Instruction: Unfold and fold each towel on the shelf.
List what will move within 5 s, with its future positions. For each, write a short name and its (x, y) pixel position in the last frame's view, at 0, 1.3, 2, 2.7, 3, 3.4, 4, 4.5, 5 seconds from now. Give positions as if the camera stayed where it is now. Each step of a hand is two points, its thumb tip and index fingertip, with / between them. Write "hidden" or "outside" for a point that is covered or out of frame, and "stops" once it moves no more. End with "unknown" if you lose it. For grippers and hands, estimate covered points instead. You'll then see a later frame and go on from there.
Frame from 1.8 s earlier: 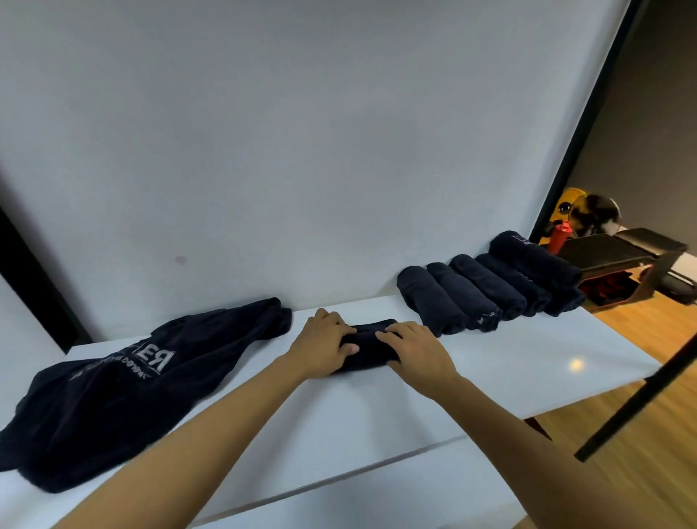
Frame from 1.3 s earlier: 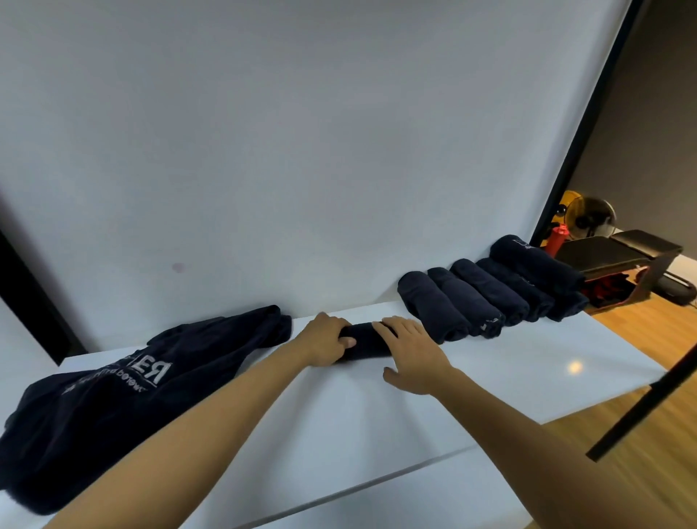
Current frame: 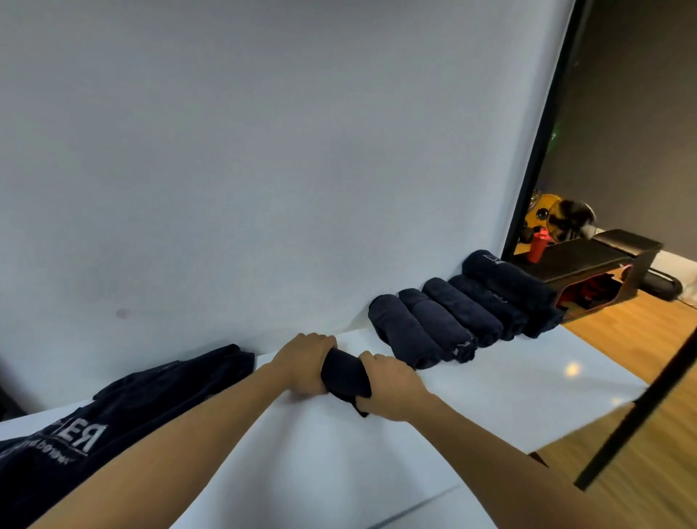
dark navy towel: (345, 375) (464, 290) (477, 280) stops
dark navy towel: (93, 431) (93, 431) (139, 424) (173, 402) (274, 316) (320, 385) (292, 407) (289, 415) (306, 429)
left hand: (336, 382)/(335, 354) (453, 287)/(467, 264) (192, 378)/(173, 352) (127, 333)/(129, 357) (199, 294)/(204, 316) (297, 389)/(273, 370) (256, 446)/(262, 444) (258, 387)/(250, 412) (292, 409)/(290, 416)
right hand: (359, 396)/(368, 371) (488, 309)/(499, 288) (226, 385)/(219, 359) (200, 290)/(179, 291) (307, 256)/(284, 243) (382, 348)/(384, 353) (367, 366)/(365, 373) (317, 396)/(344, 426) (305, 409)/(322, 427)

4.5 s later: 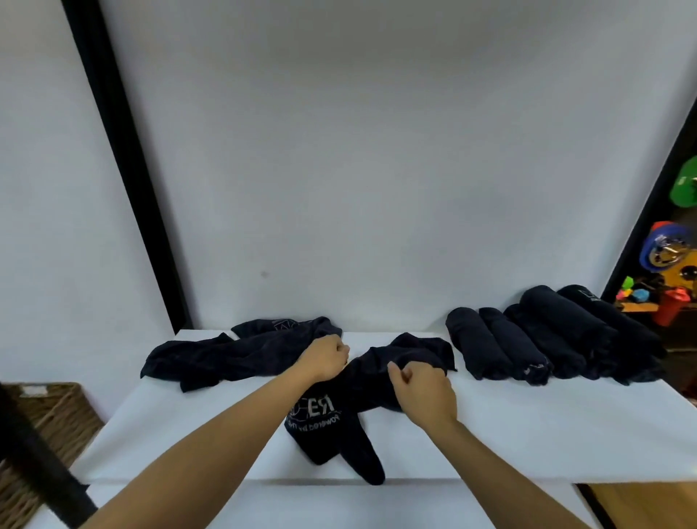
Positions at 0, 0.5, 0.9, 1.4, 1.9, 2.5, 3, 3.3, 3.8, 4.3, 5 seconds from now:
dark navy towel: (362, 387) (361, 400) (346, 349) (350, 370) (359, 388) (352, 379) (362, 385) (380, 319) (383, 367) (374, 402) (424, 439)
left hand: (348, 347)/(339, 364) (370, 372)/(367, 378) (354, 264)/(361, 265) (324, 306)/(337, 319) (325, 366)/(329, 355) (323, 372)/(305, 383) (336, 346)/(330, 351) (312, 251)/(316, 252) (306, 314)/(308, 326) (312, 365)/(328, 348) (310, 273)/(301, 252)
right hand: (393, 363)/(411, 391) (380, 375)/(392, 389) (404, 272)/(402, 279) (367, 320)/(368, 323) (433, 340)/(438, 341) (374, 371)/(392, 377) (391, 349)/(390, 349) (447, 256)/(445, 251) (448, 315)/(457, 332) (462, 382)/(461, 345) (557, 290)/(562, 259)

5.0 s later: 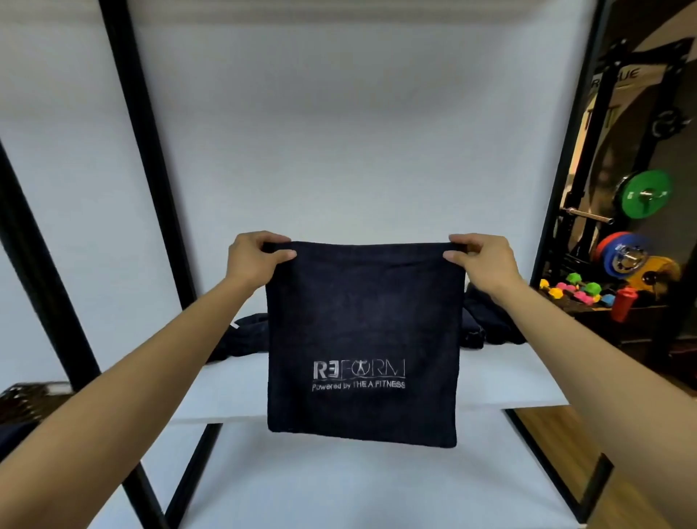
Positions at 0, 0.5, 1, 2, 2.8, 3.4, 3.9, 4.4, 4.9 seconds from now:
dark navy towel: (364, 341) (357, 298) (357, 344) (363, 353) (382, 367) (384, 364) (388, 367) (382, 366) (379, 364)
left hand: (294, 252)/(288, 240) (294, 222)/(288, 220) (294, 357)/(287, 354) (317, 326)/(301, 315) (366, 356)/(353, 351) (383, 397)/(382, 373) (357, 406)/(373, 395) (355, 374)/(344, 379) (373, 391)/(363, 382)
right hand: (446, 255)/(450, 237) (437, 220)/(437, 218) (437, 339)/(436, 337) (412, 317)/(420, 310) (388, 369)/(398, 363) (396, 403)/(401, 377) (432, 407)/(418, 389) (417, 376)/(430, 355) (401, 385)/(397, 377)

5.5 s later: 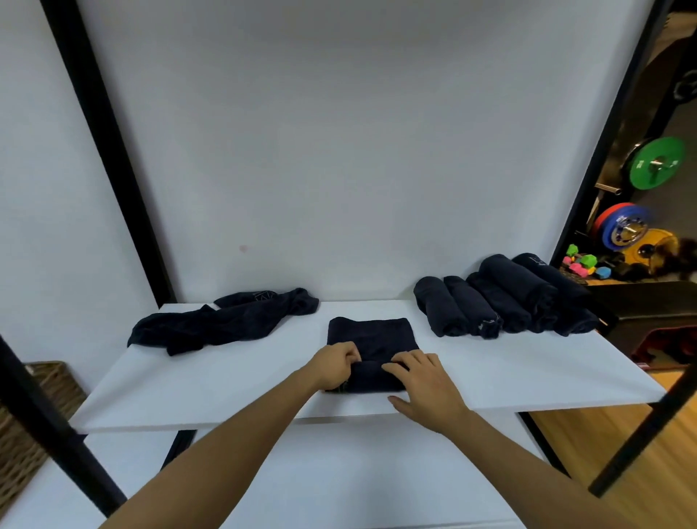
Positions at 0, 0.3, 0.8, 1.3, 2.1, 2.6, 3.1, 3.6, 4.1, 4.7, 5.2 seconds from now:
dark navy towel: (371, 354) (373, 350) (373, 344) (372, 336) (371, 320) (370, 315) (372, 319) (411, 321) (487, 283) (479, 278) (490, 286)
left hand: (350, 355)/(354, 363) (370, 376)/(362, 359) (355, 333)/(353, 339) (354, 318)/(349, 333) (361, 333)/(353, 310) (365, 324)/(360, 307) (364, 326)/(359, 305) (397, 310)/(407, 294) (473, 266)/(491, 256) (446, 279)/(455, 261) (276, 310)/(271, 291)
right hand: (393, 399)/(389, 373) (389, 366)/(384, 353) (374, 362)/(375, 341) (365, 352)/(375, 325) (367, 332)/(372, 305) (367, 322)/(377, 308) (376, 328)/(382, 305) (418, 329)/(428, 313) (492, 287)/(506, 273) (480, 284)/(493, 275) (313, 311)/(315, 294)

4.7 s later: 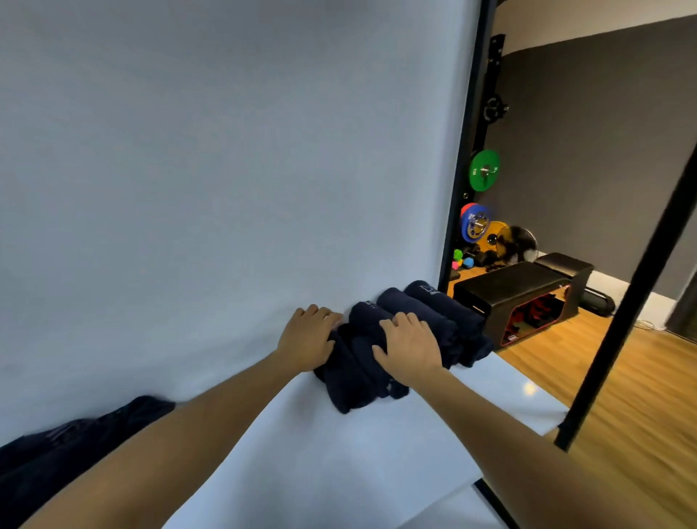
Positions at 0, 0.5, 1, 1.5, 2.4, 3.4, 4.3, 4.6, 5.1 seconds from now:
dark navy towel: (370, 325) (387, 332) stops
dark navy towel: (68, 453) (11, 492) (42, 479) (162, 419) (245, 458) (221, 455) (218, 360) (232, 368) (200, 289)
left hand: (333, 340)/(340, 313) (67, 477)/(58, 439) outside (59, 399)/(50, 434) (108, 416)/(117, 410) (8, 508)/(34, 469) outside outside outside
right hand: (373, 342)/(384, 325) (141, 453)/(145, 418) (44, 463)/(52, 466) (170, 308)/(163, 299) (284, 371)/(270, 362) (293, 390)/(284, 385) (282, 269)/(287, 243) (288, 259)/(287, 248) (280, 224)/(280, 215)

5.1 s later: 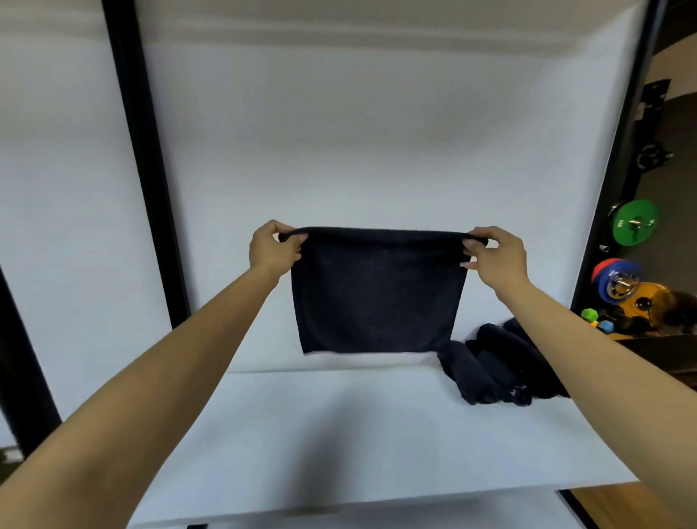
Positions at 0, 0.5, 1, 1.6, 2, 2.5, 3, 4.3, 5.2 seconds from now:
dark navy towel: (378, 290) (392, 441) (402, 435) (379, 419) (383, 420) (387, 430) (389, 427) (387, 429) (382, 407)
left hand: (302, 239)/(296, 238) (307, 433)/(290, 440) (311, 405)/(300, 404) (366, 422)/(333, 409) (349, 400)/(330, 381) (373, 410)/(361, 379) outside/(392, 458) (374, 456)/(373, 456) (371, 394)/(368, 401)
right hand: (470, 246)/(469, 241) (485, 438)/(485, 436) (486, 402)/(485, 395) (404, 410)/(402, 395) (400, 418)/(414, 415) (398, 429)/(409, 420) (419, 512)/(412, 457) (403, 449)/(405, 444) (387, 424)/(385, 404)

